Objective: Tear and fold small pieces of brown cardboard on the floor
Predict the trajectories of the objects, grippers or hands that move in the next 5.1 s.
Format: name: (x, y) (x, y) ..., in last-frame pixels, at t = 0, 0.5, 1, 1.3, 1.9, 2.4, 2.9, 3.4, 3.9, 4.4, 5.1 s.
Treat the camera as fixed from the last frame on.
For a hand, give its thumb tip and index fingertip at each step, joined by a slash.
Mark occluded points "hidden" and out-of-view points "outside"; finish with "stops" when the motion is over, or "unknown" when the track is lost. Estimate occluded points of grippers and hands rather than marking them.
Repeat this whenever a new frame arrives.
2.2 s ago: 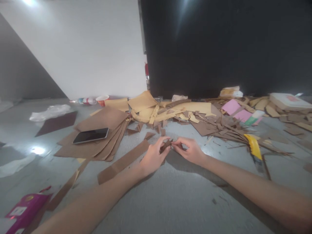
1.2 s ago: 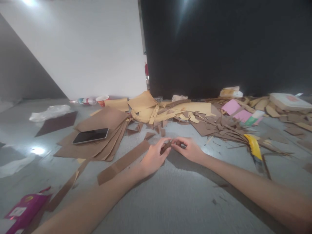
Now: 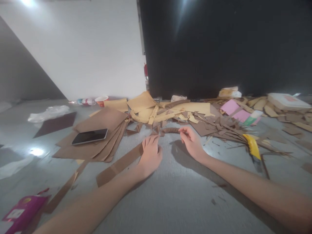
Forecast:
small brown cardboard strip: (152, 135) (157, 137) (160, 137) (166, 142) (166, 143) (167, 143) (167, 143) (168, 141) (166, 139) (168, 141) (169, 139)
left hand: (158, 146)/(162, 137) (160, 148)/(163, 140) (161, 146)/(165, 135) (162, 146)/(170, 137) (165, 142)/(168, 141) (167, 143)/(170, 143) (166, 142)/(170, 144) (167, 142)/(171, 142) (167, 142)/(166, 137) (167, 143)/(166, 139) (169, 145)/(169, 143)
right hand: (181, 133)/(180, 132) (180, 134)/(178, 134) (180, 134)/(178, 135) (175, 140)/(173, 134) (171, 147)/(167, 139) (174, 144)/(168, 144) (173, 145)/(168, 145) (173, 145)/(168, 145) (174, 142)/(170, 144) (173, 142)/(171, 139) (174, 141)/(175, 141)

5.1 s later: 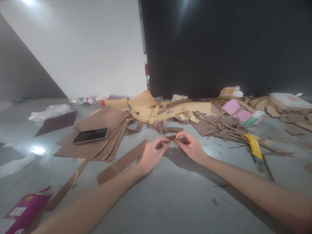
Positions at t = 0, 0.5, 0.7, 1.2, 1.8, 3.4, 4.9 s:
black smartphone: (91, 136) (91, 136) (91, 136) (91, 136) (91, 136) (80, 138) (86, 136)
left hand: (170, 144)/(170, 143) (168, 142)/(169, 142) (168, 142)/(169, 143) (169, 143)/(169, 145) (167, 141)/(167, 139) (123, 119)/(122, 122) (168, 140)/(166, 144)
right hand: (175, 140)/(176, 140) (174, 141)/(171, 142) (175, 140)/(172, 141) (173, 141)/(171, 139) (175, 146)/(169, 142) (173, 142)/(170, 143) (170, 147)/(167, 148)

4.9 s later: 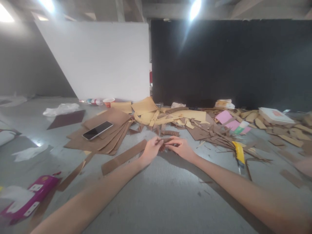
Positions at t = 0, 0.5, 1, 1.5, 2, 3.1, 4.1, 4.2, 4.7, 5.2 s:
left hand: (165, 140)/(163, 144) (165, 139)/(165, 145) (169, 143)/(166, 145) (167, 142)/(165, 145) (168, 143)/(166, 147) (165, 142)/(166, 145) (167, 152)/(169, 147) stops
right hand: (166, 146)/(164, 147) (168, 142)/(168, 139) (168, 142)/(168, 141) (169, 140)/(169, 142) (169, 140)/(169, 143) (167, 141)/(173, 146) (169, 143)/(169, 142) (169, 143)/(170, 143) (170, 143)/(171, 146) (173, 147)/(167, 147)

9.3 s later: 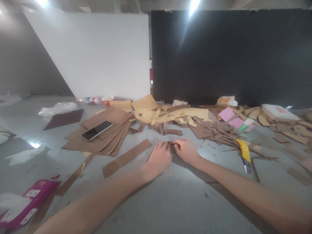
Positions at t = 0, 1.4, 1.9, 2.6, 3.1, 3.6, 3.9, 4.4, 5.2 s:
left hand: (169, 153)/(171, 149) (169, 152)/(171, 148) (170, 153)/(174, 147) (170, 152)/(174, 147) (167, 150)/(174, 146) (167, 151)/(172, 147) (168, 151)/(172, 148) (167, 150)/(171, 147) (167, 150)/(169, 142)
right hand: (176, 145)/(172, 145) (174, 148)/(174, 149) (173, 151)/(174, 151) (174, 149)/(175, 151) (174, 147)/(171, 145) (174, 147)/(172, 148) (175, 147)/(175, 151) (174, 146)/(171, 147) (171, 146)/(169, 144)

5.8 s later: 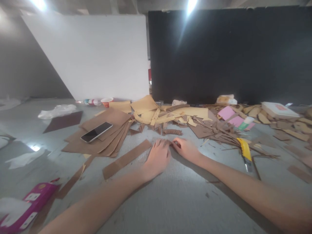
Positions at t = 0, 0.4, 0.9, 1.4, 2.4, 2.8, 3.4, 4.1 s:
right hand: (172, 143)/(172, 145) (172, 142)/(174, 144) (172, 142)/(175, 144) (172, 142)/(174, 143) (173, 143)/(177, 152) (175, 142)/(178, 150) (174, 143)/(176, 150) (172, 144)/(173, 144)

